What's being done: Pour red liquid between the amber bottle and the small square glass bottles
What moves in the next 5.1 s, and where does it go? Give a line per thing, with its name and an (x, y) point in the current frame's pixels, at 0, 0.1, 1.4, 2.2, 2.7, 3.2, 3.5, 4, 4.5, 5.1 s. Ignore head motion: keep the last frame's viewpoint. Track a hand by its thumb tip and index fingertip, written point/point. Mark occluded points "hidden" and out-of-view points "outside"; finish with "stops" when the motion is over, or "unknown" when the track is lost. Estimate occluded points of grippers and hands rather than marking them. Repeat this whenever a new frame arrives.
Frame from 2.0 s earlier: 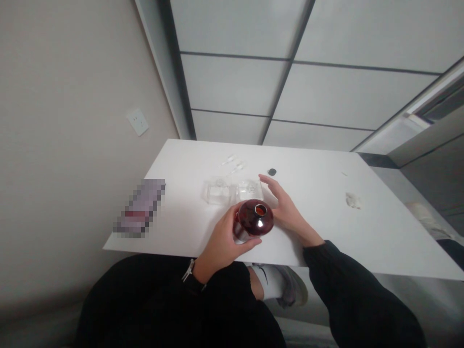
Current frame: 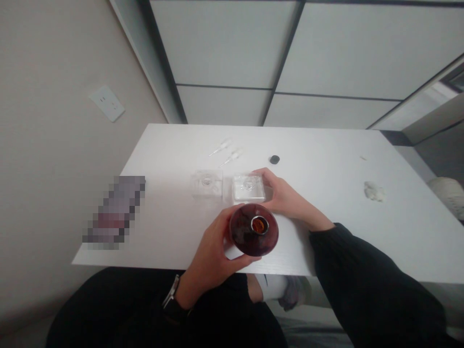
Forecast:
clear square glass bottle: (248, 189) (248, 188) (331, 218) (326, 245) (325, 243) (321, 242) (319, 240) (319, 241) (325, 241) (331, 243)
right hand: (246, 208)/(246, 179) (246, 208)/(247, 179) (315, 238)/(334, 185) (313, 266)/(318, 198) (313, 259)/(305, 194) (310, 260)/(300, 193) (312, 258)/(299, 193) (310, 258)/(299, 192) (315, 258)/(302, 192) (317, 260)/(302, 190)

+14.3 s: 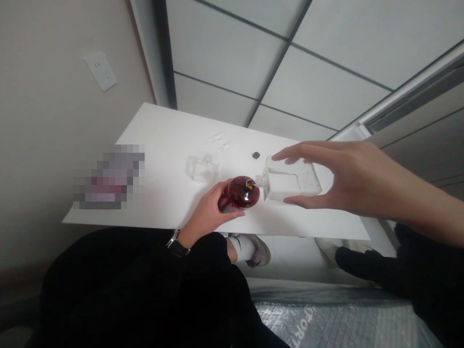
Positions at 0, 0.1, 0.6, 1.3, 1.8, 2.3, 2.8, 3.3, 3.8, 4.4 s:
clear square glass bottle: (291, 181) (291, 181) (291, 181) (290, 181) (291, 181) (292, 182) (294, 180) (289, 180) (284, 181) (281, 179)
right hand: (286, 194)/(272, 162) (286, 194)/(272, 163) (286, 193)/(272, 164) (283, 193)/(267, 165) (283, 193)/(266, 165) (285, 193)/(267, 164) (287, 193)/(269, 164) (281, 192)/(264, 163) (278, 189)/(261, 166) (273, 188)/(255, 169)

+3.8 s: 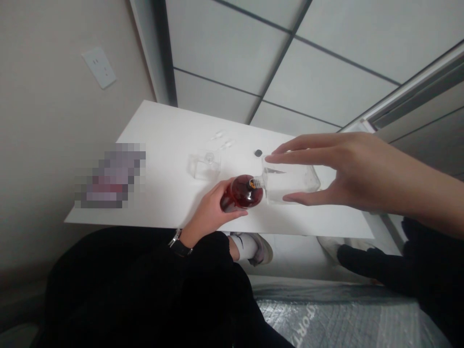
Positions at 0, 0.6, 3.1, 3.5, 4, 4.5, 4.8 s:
clear square glass bottle: (289, 180) (285, 177) hidden (287, 177) (288, 176) (235, 166) (230, 166)

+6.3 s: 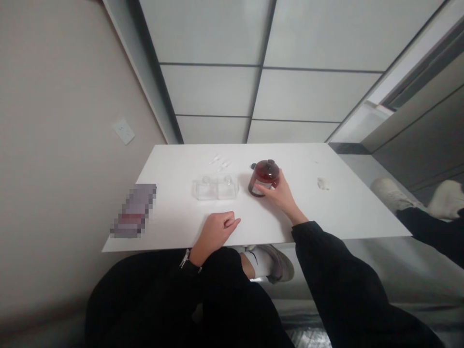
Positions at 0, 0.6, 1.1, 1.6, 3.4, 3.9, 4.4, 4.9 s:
left hand: (239, 220)/(223, 227) (237, 217)/(220, 228) (232, 214)/(231, 215) (255, 235)/(241, 210) (279, 279)/(283, 233) (223, 195)/(221, 170) (229, 194)/(227, 169) (233, 191)/(230, 172)
right hand: (254, 188)/(265, 168) (300, 164)/(298, 187) (300, 167)/(294, 186) (307, 169)/(297, 186) (252, 255)/(254, 233) (301, 146)/(296, 151) (281, 149)/(276, 156) (283, 149)/(277, 157)

